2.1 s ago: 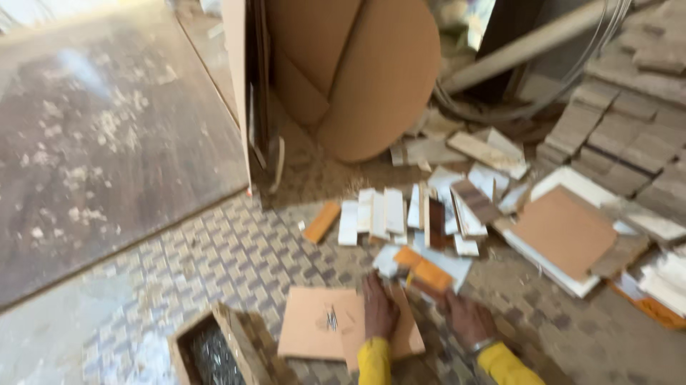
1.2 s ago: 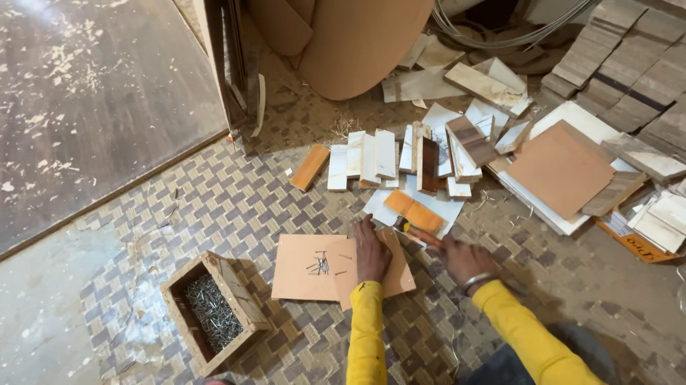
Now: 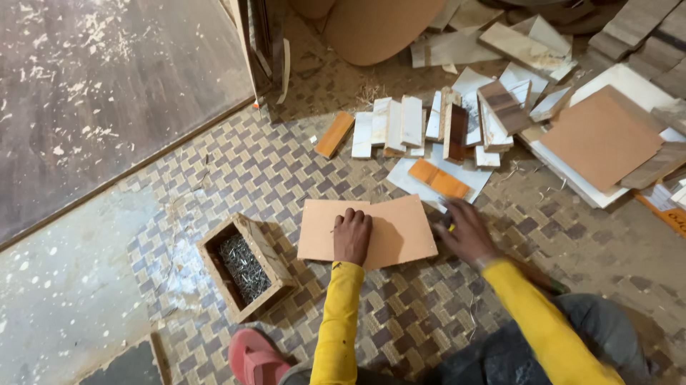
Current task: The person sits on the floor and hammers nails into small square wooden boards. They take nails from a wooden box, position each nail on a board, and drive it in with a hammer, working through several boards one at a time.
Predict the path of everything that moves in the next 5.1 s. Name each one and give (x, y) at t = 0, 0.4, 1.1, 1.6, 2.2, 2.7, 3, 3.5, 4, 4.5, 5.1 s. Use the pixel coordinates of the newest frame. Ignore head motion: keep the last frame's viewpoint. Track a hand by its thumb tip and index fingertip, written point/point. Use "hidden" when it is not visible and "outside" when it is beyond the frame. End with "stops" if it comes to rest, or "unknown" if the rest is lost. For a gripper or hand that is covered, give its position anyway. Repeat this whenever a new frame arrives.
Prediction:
square tan board: (399, 231) (402, 235) (444, 220) (425, 242) (404, 218) (399, 218) (397, 217) (398, 219) (404, 224) stops
orange wooden block: (438, 180) (438, 180) (438, 180) (438, 180) (434, 181) (474, 204) (471, 216) (444, 221) (448, 222) hidden hidden
left hand: (367, 227)/(367, 226) (365, 232)/(364, 223) (347, 223)/(345, 215) (403, 254)/(410, 266) (409, 233)/(405, 224) (400, 233)/(394, 223) (397, 236)/(392, 227) (396, 235)/(390, 227) (405, 240)/(397, 230) (406, 240)/(398, 231) (415, 238)/(406, 233)
right hand: (437, 227)/(445, 201) (396, 213)/(404, 202) (473, 232)/(464, 223) (417, 278)/(413, 271) (448, 192)/(452, 171) (461, 235)/(471, 226) (466, 236)/(479, 234) (434, 243)/(450, 231) (435, 254)/(444, 234) (433, 252)/(446, 232) (450, 247)/(452, 231)

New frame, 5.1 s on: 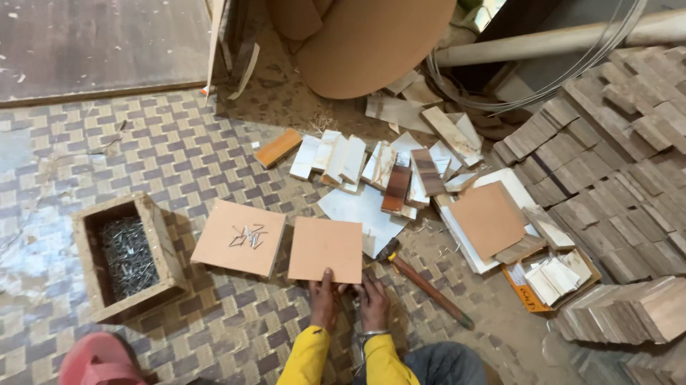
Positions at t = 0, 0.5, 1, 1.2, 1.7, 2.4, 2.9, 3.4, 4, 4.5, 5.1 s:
left hand: (328, 268)/(319, 262) (332, 268)/(321, 263) (329, 270)/(321, 263) (329, 270)/(322, 264) (328, 272)/(319, 268) (250, 225)/(252, 222) (245, 229)/(245, 220) (348, 277)/(350, 270) stops
right hand: (357, 283)/(362, 269) (363, 284)/(366, 273) (362, 288)/(364, 276) (361, 287)/(363, 277) (360, 290)/(365, 277) (352, 289)/(354, 277) stops

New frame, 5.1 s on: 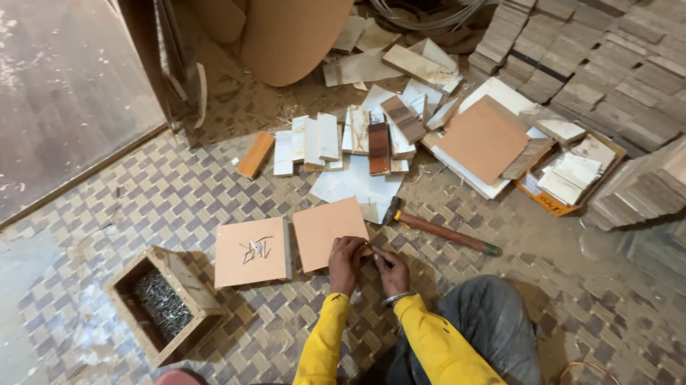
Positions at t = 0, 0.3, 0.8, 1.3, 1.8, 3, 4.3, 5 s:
wooden-handled hammer: (439, 231) (439, 231) (436, 231) (438, 220) (419, 242) (425, 239) (436, 234) (419, 237)
right hand: (375, 253)/(372, 245) (375, 255)/(373, 245) (414, 224)/(424, 206) (431, 219)/(434, 213) (405, 245)/(422, 240) (414, 242)/(428, 239) (416, 238)/(422, 223) (410, 241)/(419, 238)

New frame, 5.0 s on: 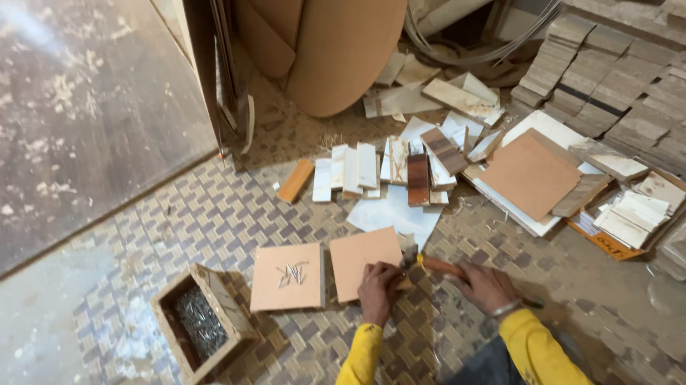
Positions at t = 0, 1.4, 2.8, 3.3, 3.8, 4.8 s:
left hand: (401, 277)/(401, 272) (403, 282)/(403, 273) (403, 280)/(401, 272) (406, 276)/(403, 271) (399, 284)/(398, 258) (399, 285)/(396, 257)
right hand: (448, 276)/(458, 273) (457, 289)/(466, 278) (457, 292)/(464, 281) (456, 288)/(465, 277) (461, 290)/(466, 278) (453, 288)/(461, 278)

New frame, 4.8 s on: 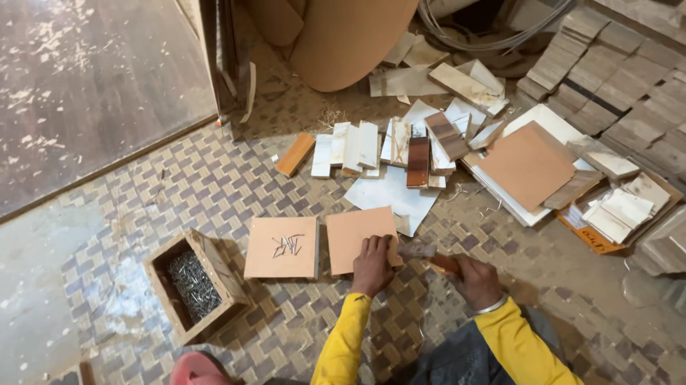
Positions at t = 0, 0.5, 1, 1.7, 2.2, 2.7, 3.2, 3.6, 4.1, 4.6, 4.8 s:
wooden-handled hammer: (452, 266) (445, 265) (447, 258) (472, 270) (476, 288) stops
square tan board: (362, 240) (364, 238) (365, 238) (365, 239) (369, 253) (371, 261) (371, 263) (367, 263) stops
left hand: (390, 264)/(390, 236) (396, 263)/(390, 236) (395, 265)/(392, 236) (389, 258)/(389, 236) (396, 223)/(381, 219) (399, 235)/(397, 225) (396, 234)/(395, 225) (367, 230)/(366, 219) (293, 236)/(294, 236) (321, 221)/(321, 217) (379, 232)/(379, 227)
right hand: (442, 270)/(451, 261) (444, 274)/(453, 263) (447, 266)/(456, 259) (459, 272)/(465, 259) (384, 241)/(391, 225) (392, 248)/(400, 228) (398, 249)/(400, 234) stops

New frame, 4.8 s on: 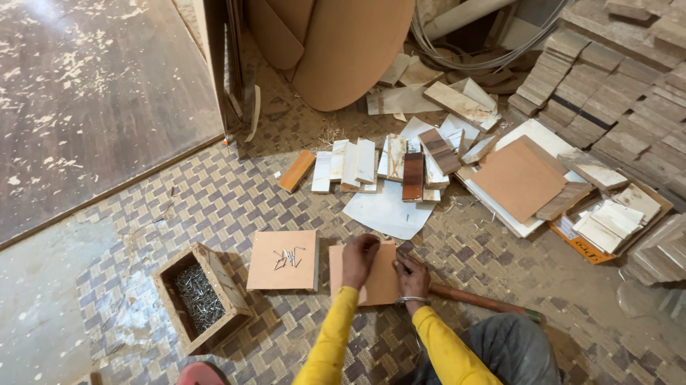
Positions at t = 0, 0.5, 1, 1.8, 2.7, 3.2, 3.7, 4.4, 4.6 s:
wooden-handled hammer: (472, 299) (472, 299) (472, 299) (461, 252) (445, 258) (475, 278) (467, 277) stops
left hand: (377, 244)/(377, 239) (387, 248)/(388, 244) stops
right hand: (395, 259)/(397, 248) (392, 258)/(397, 249) (392, 261)/(396, 251) (454, 256)/(463, 260) (442, 264)/(450, 261) (426, 265)/(431, 251) (406, 247)/(409, 255) (399, 245)/(397, 239) (402, 249)/(395, 240)

